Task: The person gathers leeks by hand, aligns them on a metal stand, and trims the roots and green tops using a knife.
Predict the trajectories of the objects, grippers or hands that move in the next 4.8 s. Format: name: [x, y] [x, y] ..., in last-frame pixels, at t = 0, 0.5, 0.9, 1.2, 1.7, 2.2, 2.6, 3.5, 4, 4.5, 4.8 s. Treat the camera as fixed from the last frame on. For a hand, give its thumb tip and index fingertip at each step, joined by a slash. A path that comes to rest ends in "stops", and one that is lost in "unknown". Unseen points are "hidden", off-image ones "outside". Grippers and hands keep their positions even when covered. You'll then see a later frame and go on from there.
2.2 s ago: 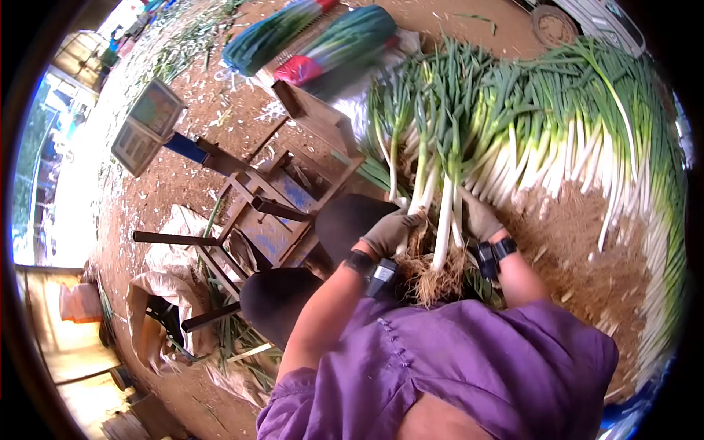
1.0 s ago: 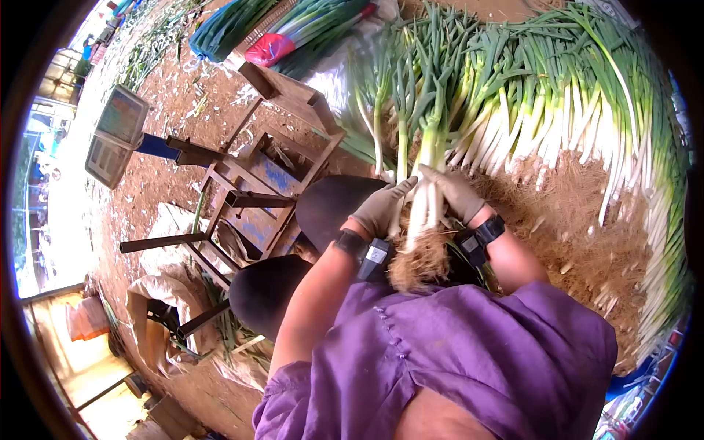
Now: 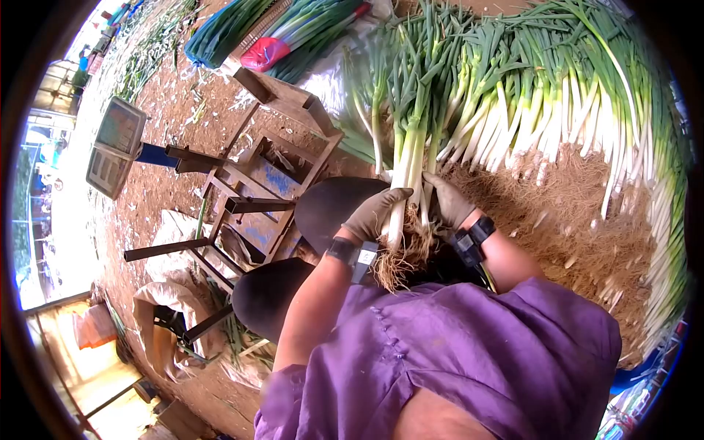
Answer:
bunch of leeks: [411, 152] [407, 151] [417, 153] [411, 153] [399, 143] [404, 141] [401, 145] [406, 146] stops
peeled leek leaf: hidden hidden hidden hidden hidden hidden hidden [563, 31] [547, 241] hidden hidden
left hand: [405, 189]/[413, 196] [401, 188]/[413, 190] [418, 225]/[409, 191] [411, 221]/[404, 194] [384, 195]/[399, 201] [401, 210]/[411, 205] [407, 211]/[413, 210] [414, 219]/[413, 214] [405, 209]/[412, 212] [395, 213]/[405, 207] [414, 219]/[418, 209]
right hand: [425, 169]/[412, 178] [416, 167]/[406, 177] [423, 127]/[415, 103] [406, 104]/[405, 105] [431, 159]/[424, 151] [426, 147]/[411, 148] [412, 168]/[415, 169] unknown

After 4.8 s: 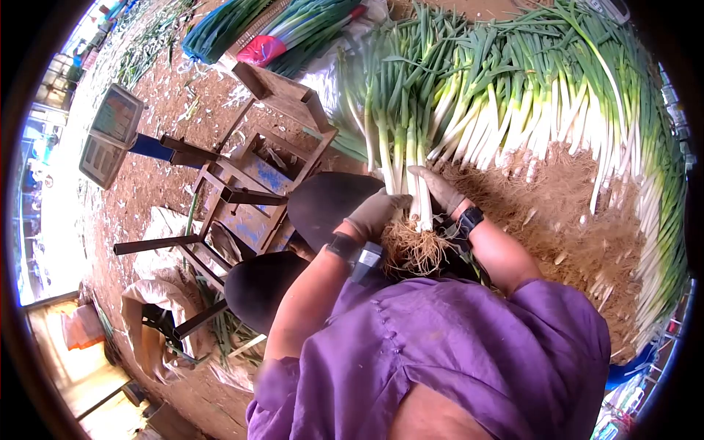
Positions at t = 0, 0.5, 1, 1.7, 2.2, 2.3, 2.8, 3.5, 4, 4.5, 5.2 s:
bunch of leeks: [405, 143] [398, 148] [366, 99] [128, 189] [233, 222] [235, 225] [228, 221] [231, 222] [233, 215] [229, 211] [249, 199]
left hand: [409, 210]/[413, 201] [396, 248]/[391, 237] [202, 316]/[209, 286] [203, 313]/[206, 299] [211, 258]/[205, 251] [219, 254]/[206, 246] [221, 243]/[211, 237] [234, 249]/[234, 248] [241, 247]/[239, 248] [206, 234]/[199, 228] [215, 219]/[209, 209]
right hand: [412, 162]/[396, 170] [390, 173]/[378, 183] [361, 90]/[334, 108] [184, 170]/[149, 161] [260, 165]/[248, 167] [267, 164]/[256, 162] [238, 160]/[238, 152] [281, 161]/[275, 156] [263, 164]/[259, 161] [262, 166]/[265, 160] [273, 153]/[265, 142]

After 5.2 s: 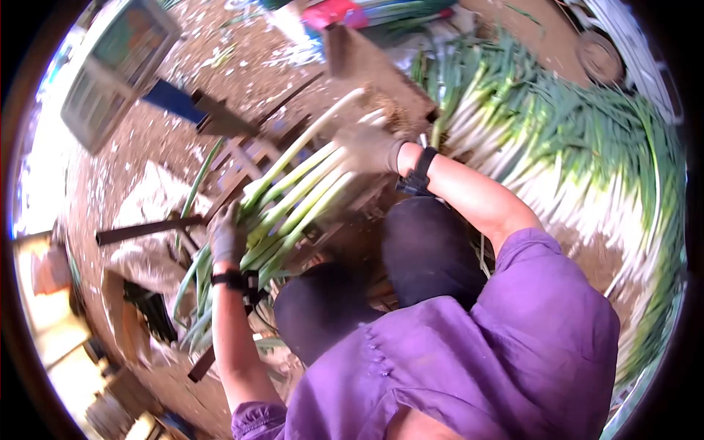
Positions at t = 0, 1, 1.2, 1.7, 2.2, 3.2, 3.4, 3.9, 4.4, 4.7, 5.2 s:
single leek: hidden [453, 107] [520, 75] [274, 182] [315, 170] hidden hidden hidden hidden hidden hidden
bunch of leeks: hidden [474, 102] [474, 102] [474, 102] [474, 102] [474, 102] [474, 102] [471, 101] [486, 103] [519, 131] [499, 167]
left hand: [244, 219]/[238, 204] [304, 241]/[296, 204] [300, 249]/[291, 213] [264, 273]/[252, 247] [225, 208]/[216, 192] [445, 178]/[436, 180] [432, 193]/[422, 193] [435, 192]/[431, 189] [430, 208]/[430, 195] [489, 169]/[478, 162] [492, 236]/[497, 222]
right hand: [351, 161]/[342, 140] [443, 130]/[443, 133] [514, 84]/[500, 85] [334, 150]/[314, 138] [455, 156]/[449, 150] [442, 107]/[468, 107] [452, 115]/[479, 113] [444, 114]/[473, 120] [474, 110]/[471, 118] [526, 161]/[509, 159] [523, 192]/[498, 202]

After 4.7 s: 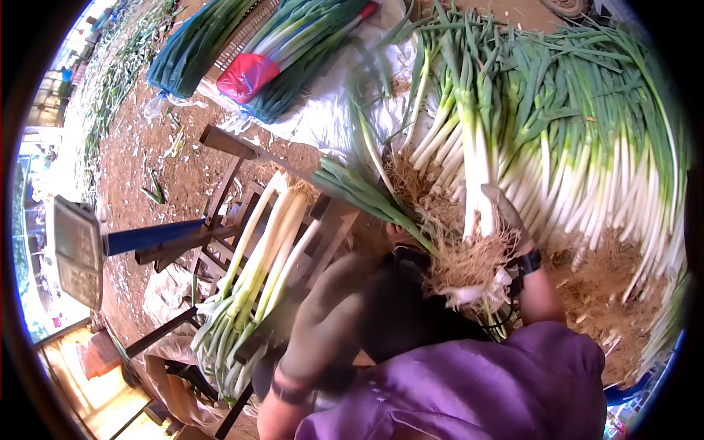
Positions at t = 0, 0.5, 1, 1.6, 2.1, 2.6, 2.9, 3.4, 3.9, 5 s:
bunch of leeks: [476, 137] [437, 226] [429, 219] [422, 212] [432, 215] [145, 430] [146, 390] [227, 327] [215, 324] [223, 309]
left hand: [362, 295]/[367, 270] [424, 324]/[433, 303] [423, 321]/[432, 305] [428, 300]/[437, 301] [423, 350]/[416, 335] outside outside/[231, 417] [235, 359]/[217, 348] [213, 340]/[194, 329] [226, 330]/[201, 306]
right hand: [483, 189]/[464, 188] [456, 270]/[430, 281] [435, 248]/[444, 247] [431, 237]/[424, 232] [451, 255]/[416, 246] unknown

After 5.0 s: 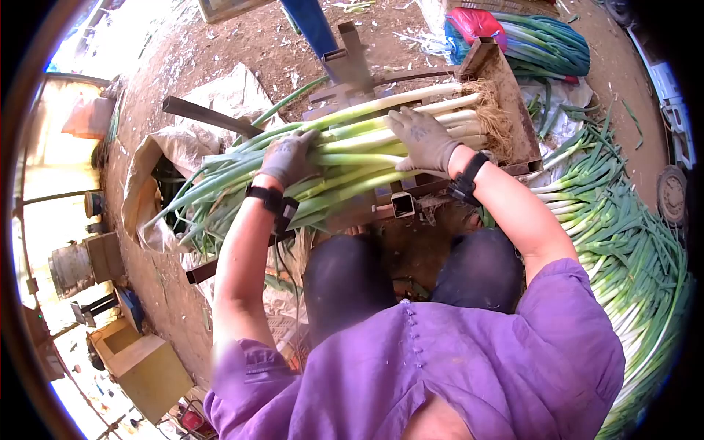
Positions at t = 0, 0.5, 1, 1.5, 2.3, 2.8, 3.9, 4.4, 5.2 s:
bunch of leeks: [343, 152] [336, 137] [338, 145] [340, 151] [339, 157] [345, 152] [339, 141] stops
left hand: [320, 171]/[318, 129] [309, 141]/[303, 114] [312, 119]/[300, 107] [313, 141]/[299, 131] [318, 151]/[304, 124] [332, 127]/[320, 122] [258, 144]/[264, 134] [479, 298]/[482, 284] [329, 232]/[346, 219]
right hand: [400, 167]/[389, 117] [409, 108]/[401, 86] [424, 120]/[436, 101] [392, 112]/[402, 101] [417, 100]/[426, 90] [414, 111]/[416, 98] [432, 74]/[425, 75] [426, 53]/[426, 33] [433, 197]/[436, 179]

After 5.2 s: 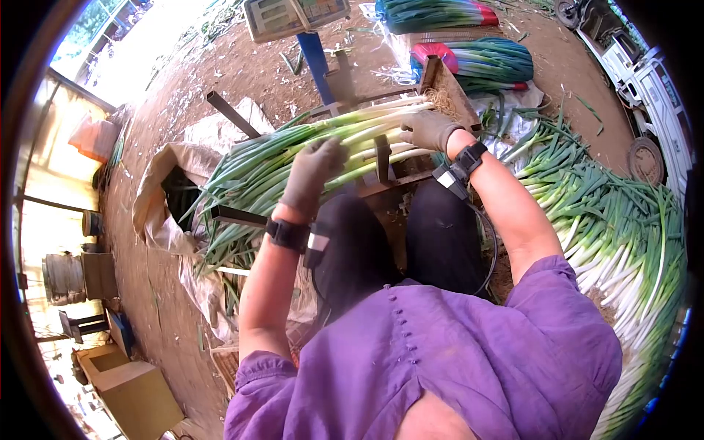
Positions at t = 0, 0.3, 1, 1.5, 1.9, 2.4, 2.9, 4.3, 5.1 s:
single leek: hidden hidden hidden hidden hidden hidden [527, 135] [541, 94] [397, 106]
left hand: [337, 139]/[346, 142] [322, 110]/[332, 111] [324, 162]/[312, 143] [325, 163]/[313, 139] [325, 153]/[308, 124] [312, 162]/[308, 124] [342, 157]/[329, 116] [345, 145]/[335, 106] [383, 58]/[394, 55]
right hand: [399, 132]/[401, 127] [378, 128]/[378, 121] [423, 133]/[423, 118] [426, 145]/[424, 123] [410, 134]/[409, 123] [413, 131]/[412, 121] [508, 205]/[507, 209] [539, 110]/[529, 108] [474, 185]/[469, 164]

